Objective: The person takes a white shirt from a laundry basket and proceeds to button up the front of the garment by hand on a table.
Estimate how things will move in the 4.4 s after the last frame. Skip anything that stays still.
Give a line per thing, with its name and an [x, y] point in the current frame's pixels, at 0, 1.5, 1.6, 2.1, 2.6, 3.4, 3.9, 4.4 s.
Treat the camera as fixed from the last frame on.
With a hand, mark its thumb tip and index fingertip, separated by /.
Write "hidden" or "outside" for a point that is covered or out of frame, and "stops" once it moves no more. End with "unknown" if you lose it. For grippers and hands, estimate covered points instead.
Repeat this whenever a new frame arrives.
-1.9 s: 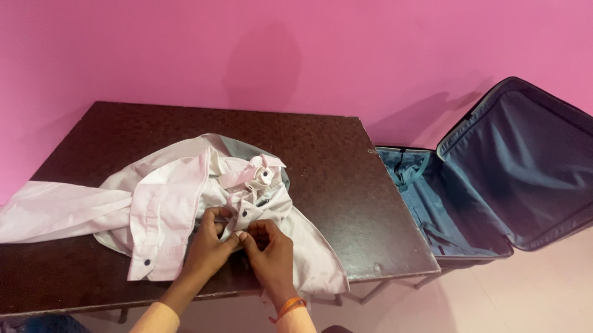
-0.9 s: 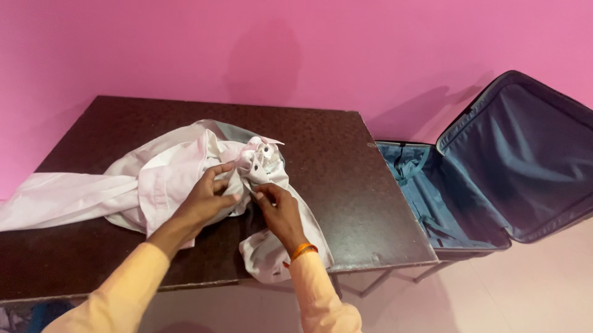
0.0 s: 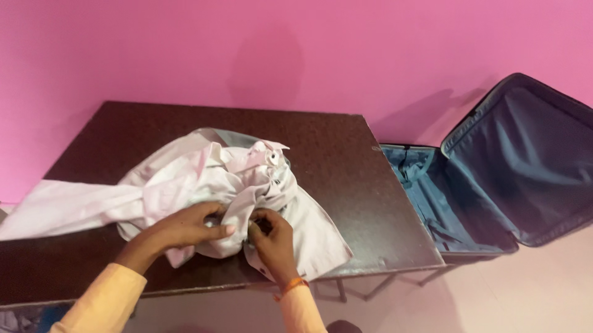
left hand: [232, 232]/[228, 227] [229, 233]/[231, 232] [231, 233]/[237, 230] [243, 222]/[239, 214] [239, 217]/[241, 206] [237, 234]/[239, 225] [235, 233]/[236, 226] [236, 232]/[233, 226]

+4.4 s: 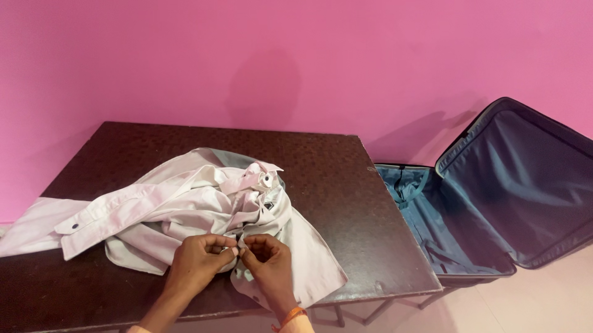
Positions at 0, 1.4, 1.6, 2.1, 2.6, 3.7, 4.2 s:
white button-up shirt: [202, 211] [202, 209] [202, 208] [202, 209] [202, 211] [203, 205] [200, 188]
left hand: [235, 252]/[232, 246] [235, 245]/[227, 226] [237, 246]/[227, 230] [233, 239]/[222, 220] [201, 249]/[198, 239] [208, 240]/[208, 248] [205, 211]/[195, 207]
right hand: [242, 249]/[243, 242] [242, 245]/[245, 239] [244, 244]/[245, 239] [238, 249]/[245, 237] [238, 254]/[249, 242] [229, 259]/[232, 255] [239, 208]/[243, 206]

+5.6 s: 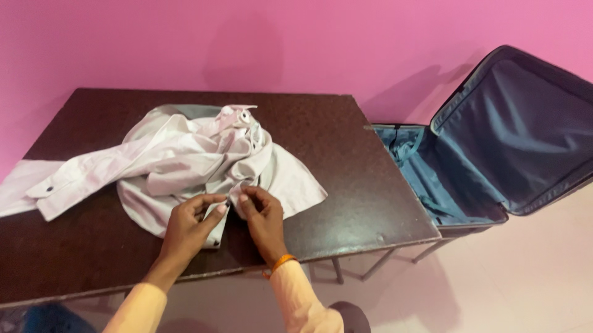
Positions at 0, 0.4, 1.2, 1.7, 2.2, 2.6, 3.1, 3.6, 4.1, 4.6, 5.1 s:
left hand: [224, 209]/[224, 201] [219, 207]/[221, 199] [208, 202]/[210, 189] [214, 206]/[213, 198] [215, 206]/[216, 201] [214, 207]/[215, 201] [213, 206]/[213, 199] [217, 205]/[216, 203] [216, 209]/[197, 189] [218, 208]/[200, 191] [204, 210]/[198, 198]
right hand: [242, 197]/[239, 189] [245, 207]/[235, 191] [241, 194]/[245, 197] [231, 200]/[231, 186] [224, 204]/[224, 192] [222, 207]/[222, 196] [226, 205]/[222, 195] [222, 209]/[226, 199] [222, 203]/[227, 198] [225, 203]/[228, 199] [235, 196]/[238, 190]

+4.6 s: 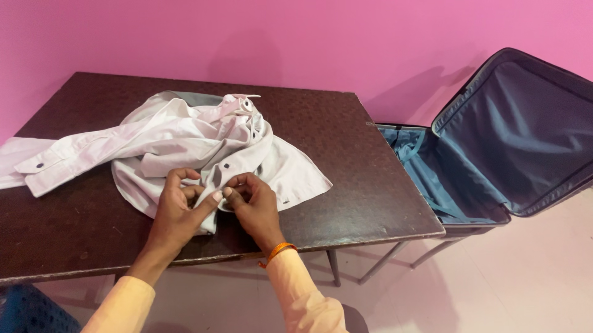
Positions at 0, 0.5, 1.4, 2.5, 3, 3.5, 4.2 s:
left hand: [217, 195]/[198, 177] [202, 198]/[196, 185] [209, 197]/[201, 166] [205, 194]/[199, 173] [207, 195]/[202, 177] stops
right hand: [224, 191]/[227, 187] [235, 182]/[239, 177] [229, 188]/[230, 171] [219, 193]/[222, 184] [219, 193]/[219, 186] stops

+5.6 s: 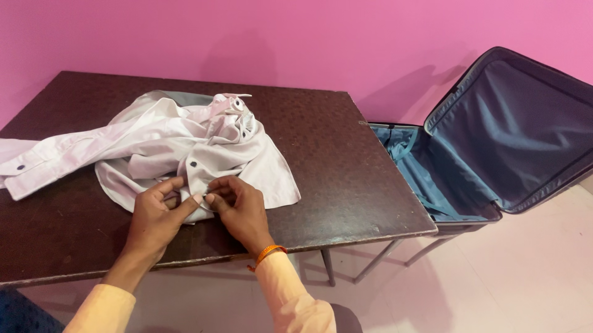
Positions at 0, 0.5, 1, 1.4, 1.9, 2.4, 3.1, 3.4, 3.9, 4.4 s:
left hand: [200, 198]/[195, 180] [200, 199]/[197, 179] [187, 191]/[171, 182] [165, 129]/[167, 116] [177, 192]/[167, 183] [176, 208]/[166, 202] [190, 192]/[192, 182] [189, 197]/[195, 187] [190, 197]/[195, 191] [192, 198]/[194, 193]
right hand: [207, 198]/[210, 188] [212, 196]/[212, 189] [221, 184]/[227, 178] [223, 183]/[225, 176] [217, 182]/[220, 177] [216, 182]/[219, 180] [207, 188]/[211, 188] [205, 193]/[207, 188] [207, 196]/[207, 190] [204, 200]/[205, 191]

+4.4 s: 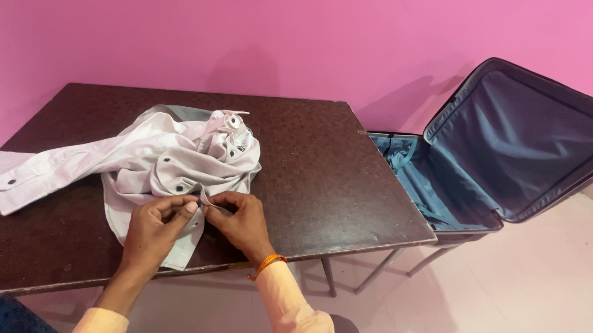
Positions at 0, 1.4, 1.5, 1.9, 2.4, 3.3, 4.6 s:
white button-up shirt: [173, 166] [171, 168] [171, 168] [171, 168] [171, 167] [171, 168] [178, 193]
left hand: [195, 207]/[197, 202] [192, 207]/[186, 198] [194, 209]/[186, 199] [193, 213]/[186, 198] [191, 210]/[171, 193] [196, 214]/[177, 196] [137, 174]/[127, 162]
right hand: [206, 209]/[207, 200] [210, 206]/[205, 203] [210, 205]/[205, 205] [201, 215]/[204, 209] [199, 217]/[202, 210] [205, 205]/[209, 207] [225, 176]/[235, 161]

